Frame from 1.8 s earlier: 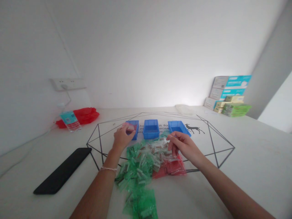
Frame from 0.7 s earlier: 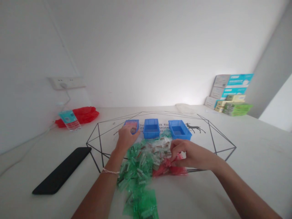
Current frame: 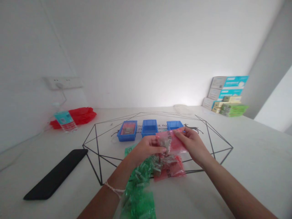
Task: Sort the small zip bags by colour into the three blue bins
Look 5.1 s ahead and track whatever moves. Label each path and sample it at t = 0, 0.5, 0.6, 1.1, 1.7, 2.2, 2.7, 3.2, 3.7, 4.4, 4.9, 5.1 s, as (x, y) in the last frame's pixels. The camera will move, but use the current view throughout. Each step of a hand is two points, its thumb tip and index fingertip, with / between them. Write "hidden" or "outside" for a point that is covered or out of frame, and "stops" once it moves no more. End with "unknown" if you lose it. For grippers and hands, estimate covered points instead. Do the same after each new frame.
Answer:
pink zip bag: (171, 142) (163, 139) (163, 138) (162, 137) (160, 135) (128, 127) stops
pink zip bag: (170, 168) (170, 168) (170, 168) (170, 168) (170, 168) (170, 168) (170, 168) (167, 167) (166, 140) (163, 140) (161, 146) (160, 146)
left hand: (168, 149)/(167, 147) (160, 139)/(158, 141) (159, 139)/(158, 138) (159, 143)/(157, 140) (152, 135)/(150, 132) (123, 126)/(123, 122) (135, 128)/(132, 134) (142, 130)/(141, 130) (163, 147)/(161, 143) (160, 139)/(160, 147) (150, 144)/(153, 138) (150, 144)/(152, 139)
right hand: (173, 130)/(175, 133) (168, 138)/(171, 142) (169, 137)/(170, 141) (169, 139)/(171, 145) (164, 142)/(166, 147) (161, 148)/(164, 153) (169, 172)/(171, 169) (172, 163)/(170, 165) (173, 131)/(174, 133) (167, 138)/(172, 145) (168, 147)/(165, 142) (166, 147)/(164, 143)

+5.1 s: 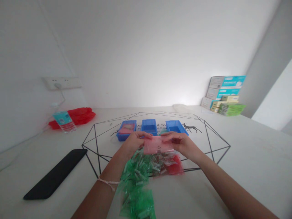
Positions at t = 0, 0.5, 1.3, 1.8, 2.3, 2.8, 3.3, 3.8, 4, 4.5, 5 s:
pink zip bag: (159, 145) (157, 144) (128, 127) stops
pink zip bag: (172, 166) (172, 166) (173, 167) (171, 165) (173, 145) (164, 146) (165, 142) (163, 140) (163, 140) (163, 145) (164, 146)
left hand: (149, 143)/(151, 138) (157, 140)/(155, 133) (129, 129)/(129, 133) (142, 127)/(142, 130) (169, 149)/(170, 143) (156, 136)/(157, 134) (162, 141)/(162, 140) (158, 138)/(156, 136) (158, 138)/(155, 137) (158, 146)/(155, 142) (157, 146)/(156, 138)
right hand: (165, 146)/(163, 141) (163, 138)/(173, 149) (181, 175)/(177, 169) (171, 151)/(172, 152) (177, 126)/(180, 129) (167, 144)/(164, 142) (168, 131)/(167, 138) (166, 136)/(166, 138) (166, 137)/(165, 139) (166, 147)/(166, 142) (168, 147)/(168, 143)

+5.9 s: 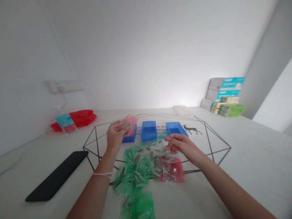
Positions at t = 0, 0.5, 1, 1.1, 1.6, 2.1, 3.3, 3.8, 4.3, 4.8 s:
pink zip bag: (137, 134) (129, 129) (129, 128) (129, 129) (128, 130) (128, 130) (128, 130) (128, 130) hidden hidden
pink zip bag: (173, 171) (173, 171) (173, 169) (173, 167) (174, 147) (163, 135) (162, 147) (158, 136) (126, 125) (127, 130)
right hand: (165, 139)/(166, 142) (166, 142)/(167, 146) (181, 168)/(185, 172) (179, 163)/(185, 167) (175, 133)/(179, 143) (173, 129)/(179, 135) (167, 145)/(168, 144) (165, 139)/(166, 135) (164, 139)/(164, 138) (167, 140)/(169, 144)

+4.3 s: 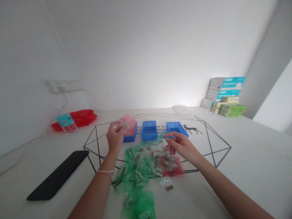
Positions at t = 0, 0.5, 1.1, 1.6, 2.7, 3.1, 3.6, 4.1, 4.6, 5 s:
pink zip bag: (173, 167) (173, 167) (173, 168) (177, 168) (163, 145) (162, 142) (160, 139) (159, 144) (121, 125) (129, 127)
left hand: (125, 126)/(121, 121) (132, 132)/(128, 130) (136, 134)/(131, 132) (139, 128)/(137, 126) (154, 135)/(158, 134) (159, 142)/(159, 137) (157, 142)/(155, 138) (158, 142)/(155, 138) (121, 125)/(120, 123) (133, 129)/(133, 128)
right hand: (165, 139)/(164, 138) (168, 140)/(169, 144) (183, 169)/(179, 167) (173, 147)/(174, 149) (167, 142)/(165, 142) (166, 140)/(166, 141) (166, 140)/(167, 138) (165, 137)/(165, 137) (164, 139)/(167, 143) (171, 143)/(175, 149)

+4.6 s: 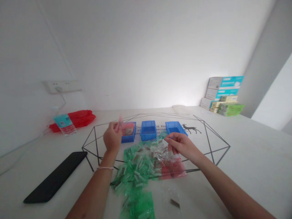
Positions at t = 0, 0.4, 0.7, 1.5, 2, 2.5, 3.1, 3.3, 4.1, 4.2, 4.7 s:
pink zip bag: (120, 125) (128, 128) stops
pink zip bag: (173, 170) (173, 170) (173, 168) (167, 144) (163, 141) (161, 145) (159, 143) (160, 143) (158, 142) (158, 142) (159, 137)
left hand: (120, 126)/(119, 123) (132, 130)/(132, 128) (136, 131)/(136, 128) (164, 150)/(163, 136) (160, 136)/(158, 143) (161, 139)/(158, 139) (162, 140)/(159, 137) (163, 145)/(158, 135) (161, 143)/(159, 145) (160, 143)/(159, 146) (158, 144)/(155, 141)
right hand: (163, 139)/(166, 143) (170, 143)/(174, 148) (180, 171)/(188, 172) (175, 129)/(183, 138) (167, 144)/(167, 143) (163, 142)/(163, 142) (165, 137)/(166, 147) (166, 133)/(167, 145) (165, 134)/(169, 150) (165, 135)/(169, 151) (167, 142)/(167, 141)

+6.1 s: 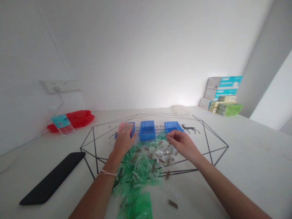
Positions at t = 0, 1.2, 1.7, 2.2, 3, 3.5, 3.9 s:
green zip bag: hidden hidden hidden (150, 151) (156, 148) (156, 145) (157, 144)
right hand: (166, 137)/(167, 138) (148, 176)/(146, 165) (143, 178)/(142, 168) (154, 145)/(156, 150) (156, 144)/(160, 147) (156, 144)/(162, 150) (157, 145)/(162, 150)

